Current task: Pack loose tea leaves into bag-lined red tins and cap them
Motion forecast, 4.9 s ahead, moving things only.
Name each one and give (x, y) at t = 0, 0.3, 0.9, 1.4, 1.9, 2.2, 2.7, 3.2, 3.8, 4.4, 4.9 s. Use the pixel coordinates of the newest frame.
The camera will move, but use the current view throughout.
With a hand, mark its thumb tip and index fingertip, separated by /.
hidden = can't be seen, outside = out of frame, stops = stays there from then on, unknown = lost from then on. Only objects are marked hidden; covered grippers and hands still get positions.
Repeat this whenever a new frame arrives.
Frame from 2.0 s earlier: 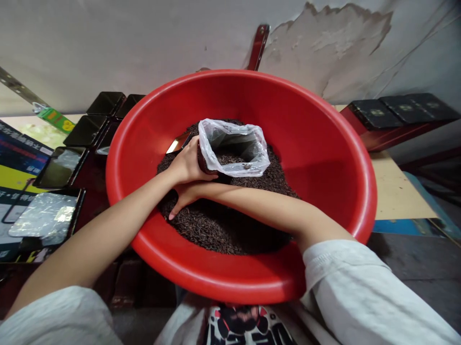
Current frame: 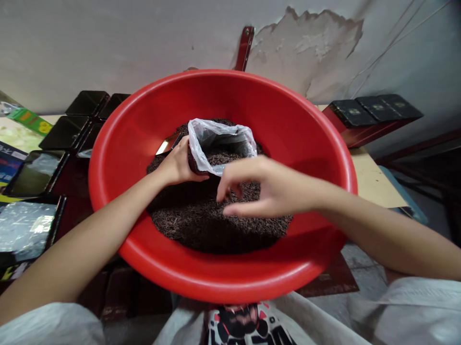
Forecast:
handful of tea leaves: hidden hidden hidden hidden hidden (197, 210) (230, 175) (234, 116) hidden hidden hidden
right hand: (221, 210)/(217, 205) (213, 236)/(197, 189) (198, 247)/(183, 204) (203, 253)/(185, 207) (194, 244)/(184, 205) (194, 225)/(198, 210) (231, 192)/(218, 189) (222, 133)/(220, 121) (221, 143)/(212, 129) (213, 148)/(215, 158) (216, 148)/(213, 151)

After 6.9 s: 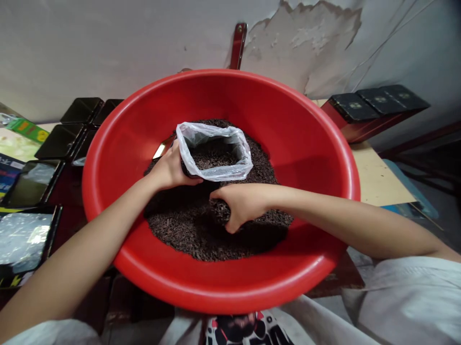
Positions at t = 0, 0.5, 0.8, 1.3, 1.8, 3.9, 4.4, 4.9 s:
handful of tea leaves: hidden (229, 123) (217, 123) hidden hidden hidden hidden hidden

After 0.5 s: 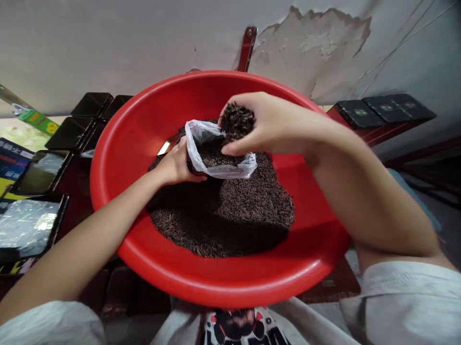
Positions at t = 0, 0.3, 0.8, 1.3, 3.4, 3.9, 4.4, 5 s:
red tin lined with a plastic bag: (218, 155) (220, 156) (217, 156) (222, 156) hidden (223, 159) (217, 150) (211, 142)
handful of tea leaves: (237, 122) (225, 122) hidden hidden hidden hidden hidden hidden
right hand: (224, 152)/(222, 129) (207, 143)/(209, 118) (226, 194)/(220, 182) (196, 223)/(204, 183) (216, 148)/(217, 126) (256, 119)/(258, 125) (228, 175)/(244, 156) (218, 200)/(221, 181)

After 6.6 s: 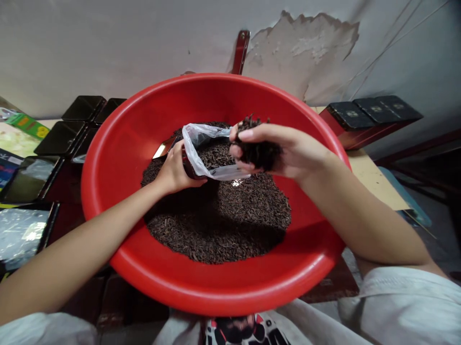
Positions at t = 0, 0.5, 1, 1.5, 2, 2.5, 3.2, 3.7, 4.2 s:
red tin lined with a plastic bag: (215, 156) (216, 159) (211, 154) (206, 150) (222, 159) (228, 171) (223, 165) stops
handful of tea leaves: (258, 149) (223, 152) hidden hidden hidden hidden hidden hidden hidden
right hand: (234, 144)/(232, 144) (211, 163)/(212, 142) (233, 125)/(222, 137) (239, 109)/(225, 134) (248, 109)/(267, 118) (249, 150)/(247, 147) (241, 150)/(229, 137) (230, 152)/(225, 151) (239, 122)/(240, 127)

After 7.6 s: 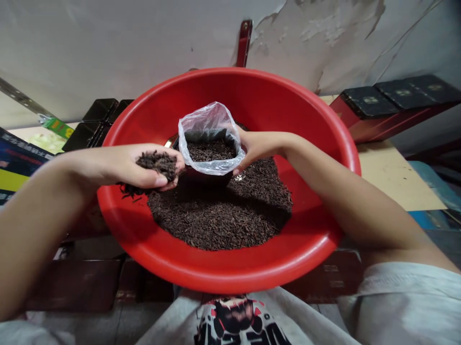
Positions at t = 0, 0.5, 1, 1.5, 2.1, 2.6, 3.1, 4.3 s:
handful of tea leaves: (156, 167) (225, 141) hidden hidden hidden hidden hidden hidden
left hand: (167, 185)/(175, 178) (220, 142)/(222, 129) (213, 134)/(207, 117) (175, 126)/(168, 123) (213, 168)/(214, 156) (207, 153)/(200, 159) (215, 162)/(187, 165) (208, 150)/(186, 159)
right hand: (234, 174)/(211, 127) (234, 174)/(209, 127) (227, 162)/(209, 131) (236, 123)/(237, 120) (242, 109)/(242, 109) (204, 159)/(203, 153) (198, 149)/(205, 157) (226, 165)/(228, 150)

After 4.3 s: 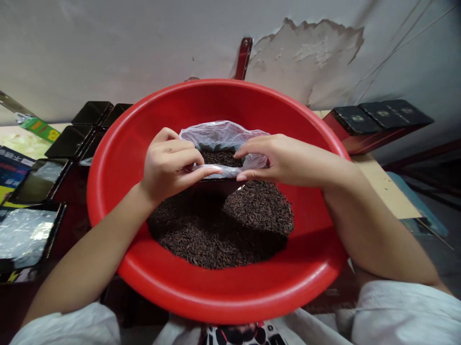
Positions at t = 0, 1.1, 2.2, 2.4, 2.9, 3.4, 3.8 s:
red tin lined with a plastic bag: (219, 163) (220, 163) (206, 170) (203, 171) (201, 160) stops
left hand: (222, 165)/(196, 173) (192, 146)/(190, 159) (174, 125)/(157, 97) (193, 159)/(185, 139) (233, 223)/(226, 212) (195, 234)/(181, 201) (211, 226)/(204, 211)
right hand: (237, 180)/(236, 163) (246, 134)/(257, 141) unknown

